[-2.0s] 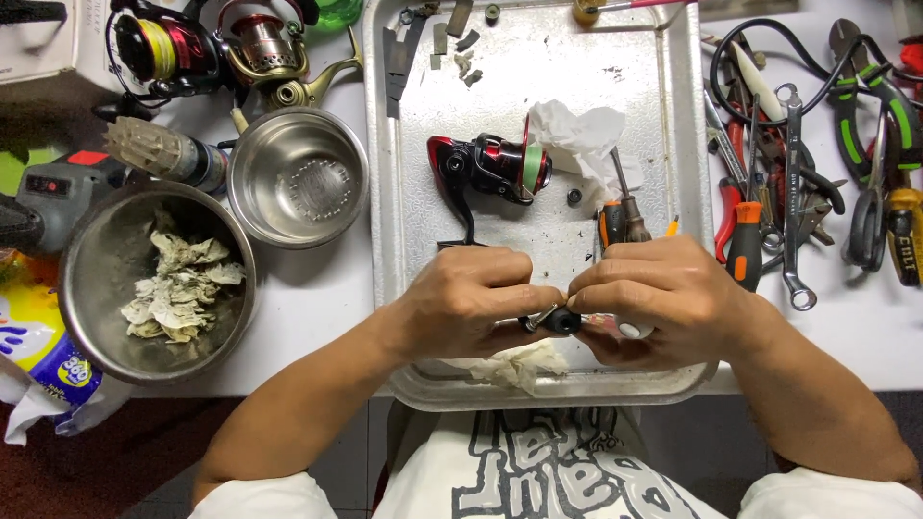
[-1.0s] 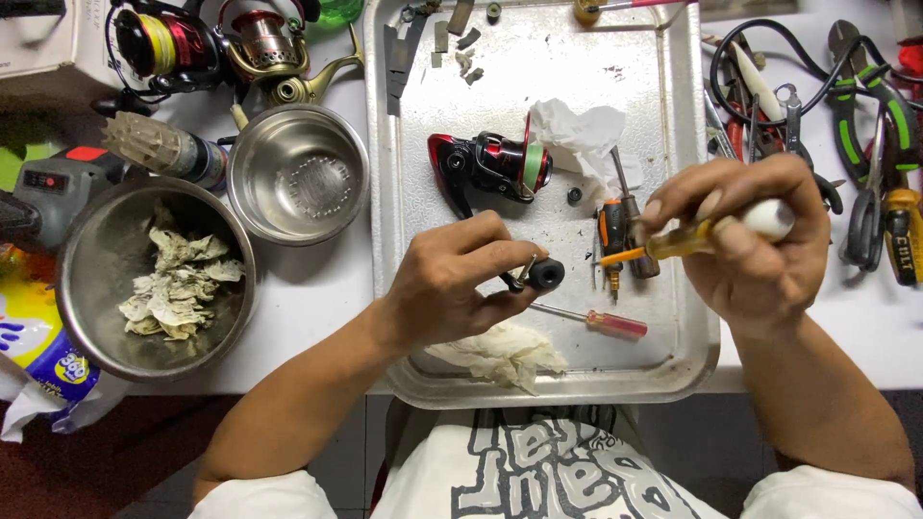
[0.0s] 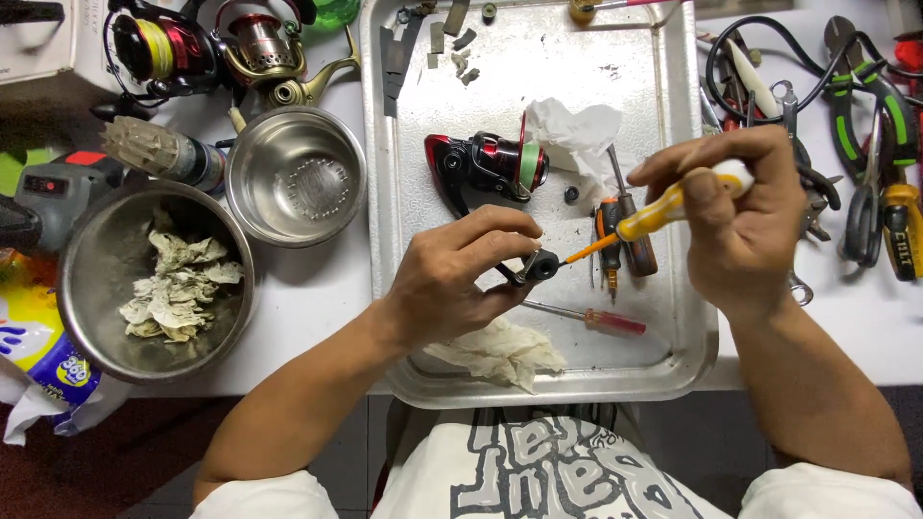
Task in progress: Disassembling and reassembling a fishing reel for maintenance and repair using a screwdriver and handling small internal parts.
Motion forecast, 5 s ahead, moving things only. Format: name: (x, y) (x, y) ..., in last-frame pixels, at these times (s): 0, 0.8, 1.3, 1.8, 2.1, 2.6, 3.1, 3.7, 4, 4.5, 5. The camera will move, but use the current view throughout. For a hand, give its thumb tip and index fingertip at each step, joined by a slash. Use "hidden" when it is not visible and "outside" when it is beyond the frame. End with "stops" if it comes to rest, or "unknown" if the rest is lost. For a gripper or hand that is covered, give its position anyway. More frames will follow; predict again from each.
yellow and white screwdriver: (663, 212) (697, 110) (648, 143) (631, 156) stops
long clear-handled screwdriver: hidden hidden hidden hidden hidden hidden (751, 179) (752, 157) (753, 161) (898, 162) (818, 317)
left hand: (538, 273)/(533, 248) (539, 282)/(532, 254) (535, 281)/(534, 252) (529, 269)/(523, 246) (526, 264)/(515, 238) (529, 262)/(526, 235) (528, 263)/(524, 237) (522, 284)/(530, 257) (520, 282)/(529, 255) (520, 276)/(532, 251) (529, 262)/(535, 239)
right hand: (691, 176)/(697, 160) (683, 97)/(744, 91) (639, 159)/(648, 122) (596, 241)/(615, 220) (591, 339)/(617, 318) (717, 163)/(741, 162) (765, 182)/(778, 179) (758, 166)/(761, 160) (755, 177)/(768, 190) (875, 159)/(886, 140) (876, 362)/(839, 306)

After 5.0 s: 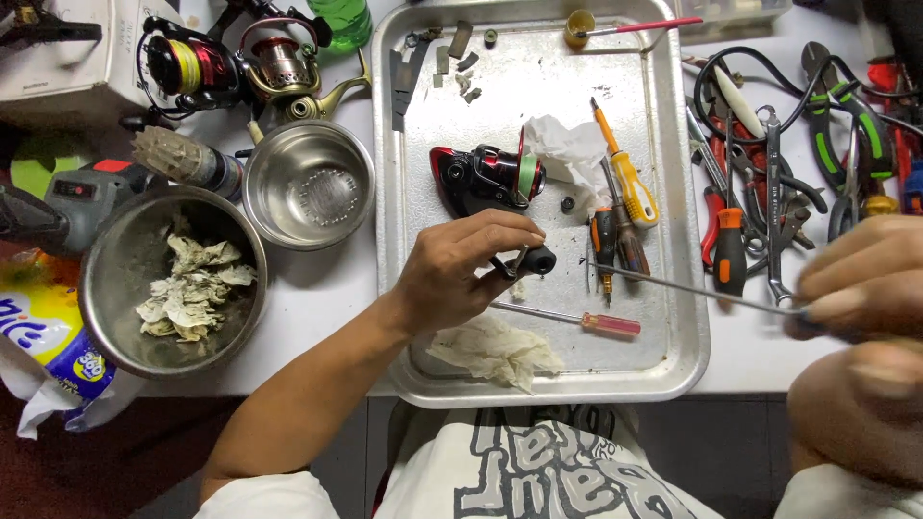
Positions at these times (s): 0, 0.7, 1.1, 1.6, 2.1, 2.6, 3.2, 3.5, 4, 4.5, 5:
reel crank handle with black knob: (529, 262) (522, 251) (524, 252) (525, 254) (525, 261) (527, 264) (526, 267) (529, 260) (520, 276) (521, 241) (503, 213)
long clear-handled screwdriver: (802, 316) (633, 283) (633, 283) (615, 282) (604, 270) (601, 265) (601, 261) (608, 264) (592, 277) (647, 236) (688, 224)
left hand: (530, 264)/(536, 241) (525, 254)/(531, 233) (524, 257)/(531, 235) (519, 256)/(531, 239) (499, 267)/(534, 239) (508, 266)/(537, 244) (500, 272)/(536, 252) (523, 264)/(537, 241) (532, 279)/(549, 258) (528, 255)/(530, 227) (519, 235)/(521, 175)
right hand: (855, 356)/(820, 304) (590, 280)/(613, 273) (578, 276)/(600, 269) (564, 268)/(596, 274) (561, 259)/(588, 265) (561, 252)/(588, 263) (562, 248)/(591, 257) (574, 256)/(593, 259) (550, 255)/(575, 277) (660, 211)/(655, 211) (728, 196)/(707, 191)

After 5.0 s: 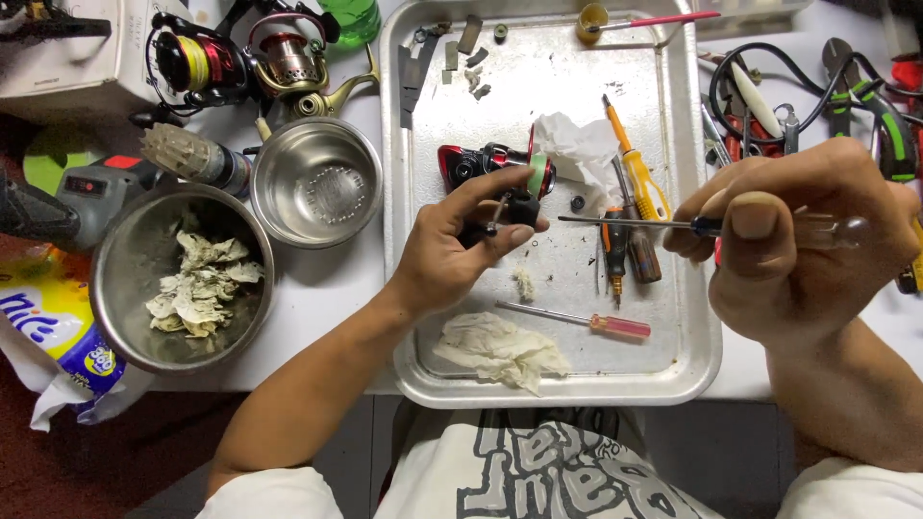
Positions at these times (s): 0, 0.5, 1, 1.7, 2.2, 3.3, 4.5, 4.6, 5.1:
reel crank handle with black knob: (512, 212) (497, 204) (506, 216) (512, 250) (514, 265) (526, 279) (522, 280) (522, 280) (529, 294)
long clear-handled screwdriver: (704, 226) (694, 236) (684, 237) (695, 243) (695, 250) (687, 228) (681, 210) (683, 208) (722, 177)
left hand: (528, 235)/(531, 173) (488, 196)/(500, 200) (495, 210)/(507, 210) (504, 247)/(555, 243) (516, 293)/(561, 269) (537, 302)/(560, 292) (538, 304)/(555, 283) (538, 305)/(554, 280) (537, 317)/(564, 297)
right hand: (747, 199)/(725, 193) (751, 216)/(703, 211) (737, 229)/(707, 201) (742, 214)/(713, 208) (740, 222)/(717, 217) (720, 183)/(718, 202) (703, 158)/(700, 183) (703, 156)/(698, 180) (755, 113)/(724, 154)

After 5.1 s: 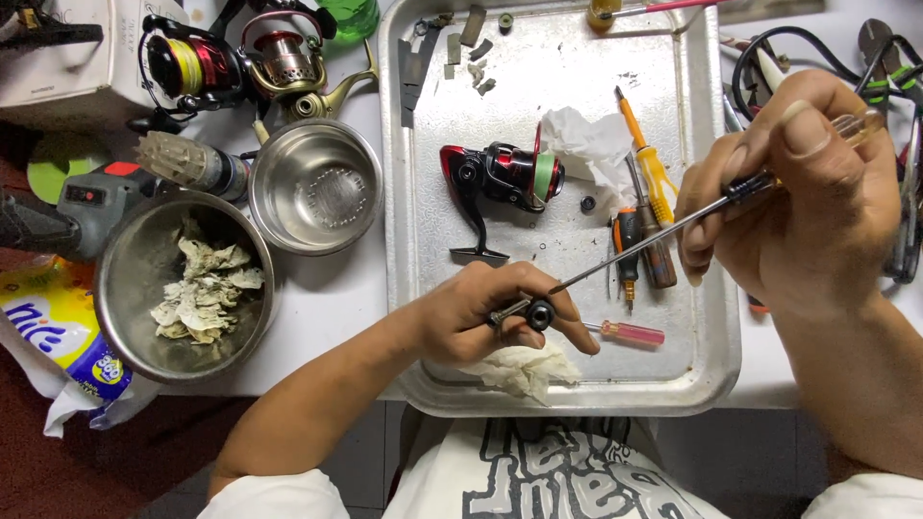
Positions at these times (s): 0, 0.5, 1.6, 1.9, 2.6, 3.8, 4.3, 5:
reel crank handle with black knob: (531, 311) (539, 284) (539, 277) (539, 281) (539, 280) (527, 268) stops
long clear-handled screwdriver: (743, 190) (762, 212) (724, 231) (718, 238) (716, 274) (664, 313) (674, 294) (664, 309)
left hand: (540, 336)/(569, 314) (554, 302)/(564, 288) (553, 302)/(559, 270) (553, 306)/(560, 274) (557, 298)/(558, 273) (547, 270)/(543, 259) stops
right hand: (783, 121)/(747, 163) (808, 182)/(772, 193) (771, 215)/(722, 224) (767, 213)/(724, 237) (752, 266)/(724, 284) (676, 352)/(678, 314) (701, 313)/(689, 301) (681, 348)/(679, 313)

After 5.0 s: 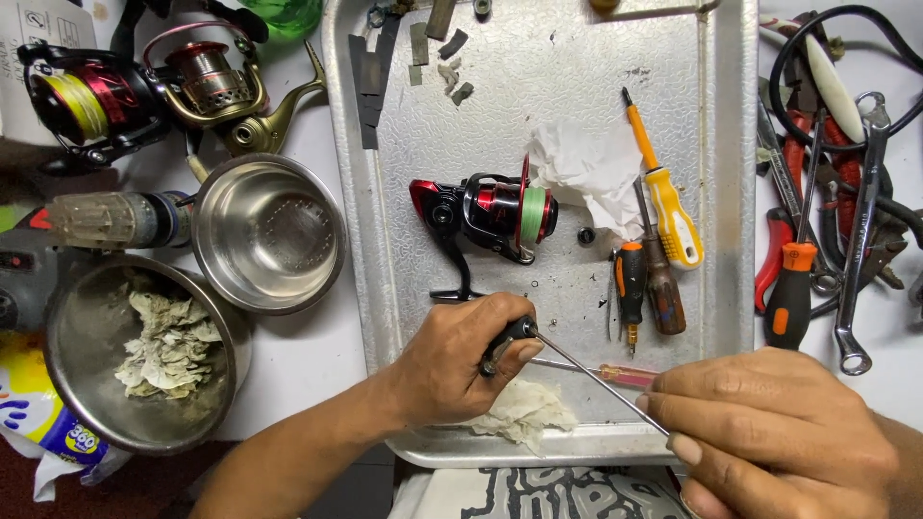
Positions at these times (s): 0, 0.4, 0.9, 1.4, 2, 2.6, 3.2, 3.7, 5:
reel crank handle with black knob: (512, 336) (518, 335) (545, 391) (550, 412) (544, 440) (531, 367) (537, 355) (535, 363) (522, 383)
long clear-handled screwdriver: (672, 435) (793, 352) (611, 395) (618, 377) (615, 381) (849, 385) (752, 338) (727, 331) (736, 377)
left hand: (534, 346)/(531, 323) (551, 358)/(535, 318) (570, 407)/(556, 365) (566, 443)/(568, 398) (573, 431)/(574, 413) (540, 377)/(559, 359) (553, 368)/(575, 346) (548, 374)/(580, 357) (551, 396)/(568, 373)
right hand: (690, 496)/(689, 444) (844, 386)/(785, 387) (575, 395)/(585, 365) (584, 412)/(598, 380) (576, 424)/(616, 387) outside/(816, 301) (798, 333)/(729, 324) (732, 350)/(705, 322) (695, 393)/(677, 384)

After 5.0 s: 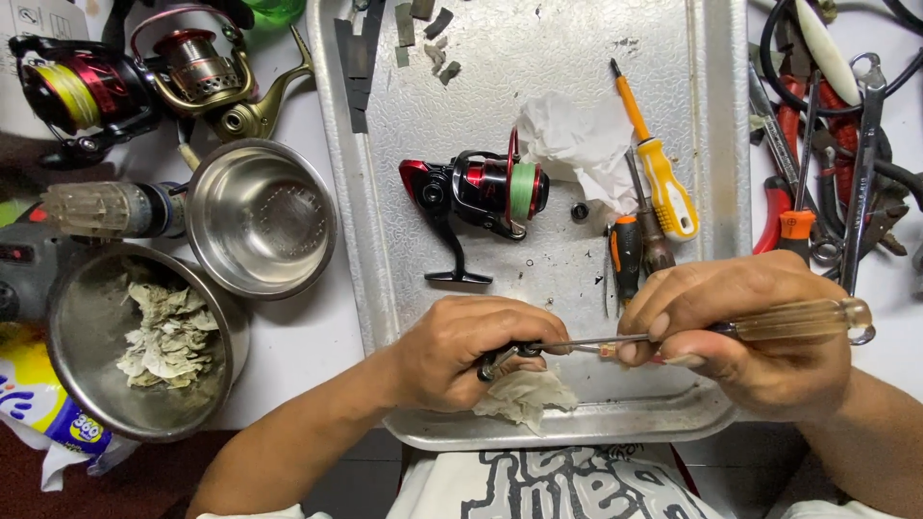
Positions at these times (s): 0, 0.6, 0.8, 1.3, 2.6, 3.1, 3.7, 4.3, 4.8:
reel crank handle with black knob: (509, 355) (507, 358) (510, 364) (501, 371) (501, 377) (497, 377) (503, 379) stops
long clear-handled screwdriver: (718, 332) (725, 353) (724, 343) (712, 308) (712, 311) (701, 295) (709, 306) (708, 309) (725, 341)
left hand: (538, 366)/(556, 343) (531, 359)/(554, 348) (523, 354)/(557, 353) (528, 372)/(551, 357) (530, 379)/(553, 363) (533, 384)/(551, 355) (510, 367)/(551, 359) (505, 361)/(551, 355) (507, 356)/(554, 357)
right hand: (677, 349)/(661, 345) (683, 369)/(663, 350) (673, 360)/(658, 351) (679, 328)/(657, 320) (677, 331)/(664, 326) (671, 309)/(661, 312) (674, 324)/(663, 321) (667, 319)/(664, 324) (673, 358)/(656, 351)

